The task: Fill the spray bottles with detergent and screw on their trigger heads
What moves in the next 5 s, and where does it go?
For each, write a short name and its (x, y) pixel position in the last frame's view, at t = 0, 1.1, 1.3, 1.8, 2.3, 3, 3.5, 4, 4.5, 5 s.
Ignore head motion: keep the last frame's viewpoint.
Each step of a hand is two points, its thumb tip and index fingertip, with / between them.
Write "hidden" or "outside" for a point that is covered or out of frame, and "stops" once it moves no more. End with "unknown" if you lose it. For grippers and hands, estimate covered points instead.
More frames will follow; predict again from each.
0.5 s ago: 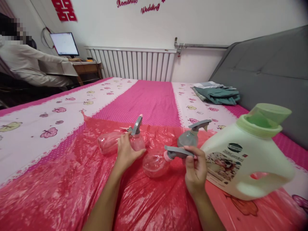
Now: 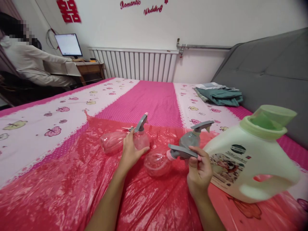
left hand: (147, 146)/(138, 130) (168, 162)/(159, 147) (170, 161)/(169, 151) (168, 160)/(168, 158) (168, 158)/(169, 156) (169, 159)/(169, 158) (169, 159)/(170, 156) (168, 158)/(169, 155) (169, 160)/(170, 155) (161, 149)/(163, 144)
right hand: (191, 156)/(189, 149) (197, 157)/(188, 145) (196, 156)/(191, 147) (191, 154)/(190, 153) (192, 154)/(187, 150) (192, 153)/(187, 153) (195, 153)/(189, 161) (190, 154)/(186, 150) (192, 154)/(187, 158) (180, 153)/(175, 148)

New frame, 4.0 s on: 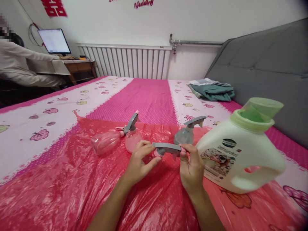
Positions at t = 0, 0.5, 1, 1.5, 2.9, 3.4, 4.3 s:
clear pink spray bottle with grey trigger head: (153, 157) (154, 157) (151, 161) (153, 163) (157, 158) (158, 160) (159, 160)
left hand: (161, 157)/(162, 153) (162, 159)/(164, 154) (153, 148)/(156, 143) (146, 149)/(152, 141) unknown
right hand: (182, 151)/(178, 148) (184, 151)/(180, 156) (172, 151)/(167, 146) (150, 179)/(155, 145) (151, 171)/(157, 143) (156, 162)/(157, 144) (170, 151)/(164, 151)

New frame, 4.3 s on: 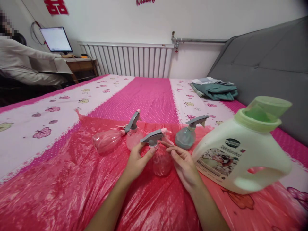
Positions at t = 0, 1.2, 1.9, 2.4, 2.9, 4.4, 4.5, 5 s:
left hand: (155, 147)/(157, 139) (156, 151)/(159, 142) (160, 153)/(157, 144) (160, 153)/(161, 144) (158, 153)/(159, 144) (160, 154)/(161, 149) stops
right hand: (171, 150)/(165, 150) (161, 156)/(163, 146) stops

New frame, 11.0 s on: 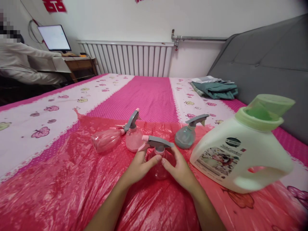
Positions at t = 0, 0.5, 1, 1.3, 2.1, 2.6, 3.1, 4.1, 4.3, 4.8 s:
left hand: (160, 154)/(160, 143) (157, 149)/(163, 145) (159, 153)/(160, 145) (159, 152)/(159, 143) (161, 156)/(159, 144) (165, 160)/(167, 148) (163, 162)/(164, 149) (165, 160)/(167, 145) (166, 160)/(167, 144) (151, 148)/(155, 150)
right hand: (161, 157)/(161, 145) (162, 157)/(161, 145) (161, 157)/(160, 146) (161, 157)/(161, 146) (160, 158)/(162, 145) (163, 157)/(161, 147) (171, 155)/(165, 147) stops

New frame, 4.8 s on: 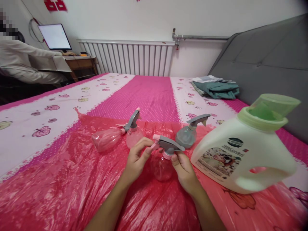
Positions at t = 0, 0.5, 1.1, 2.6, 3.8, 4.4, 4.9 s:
left hand: (152, 147)/(156, 150) (146, 147)/(148, 146) (146, 148)/(148, 146) (161, 158)/(159, 148) (161, 155)/(163, 144) (162, 158)/(161, 145) (164, 158)/(163, 146)
right hand: (171, 153)/(162, 149) (165, 159)/(157, 155) (164, 160)/(156, 158) (165, 158)/(165, 147) (165, 157)/(165, 144) (166, 156)/(164, 148) (164, 158)/(163, 148)

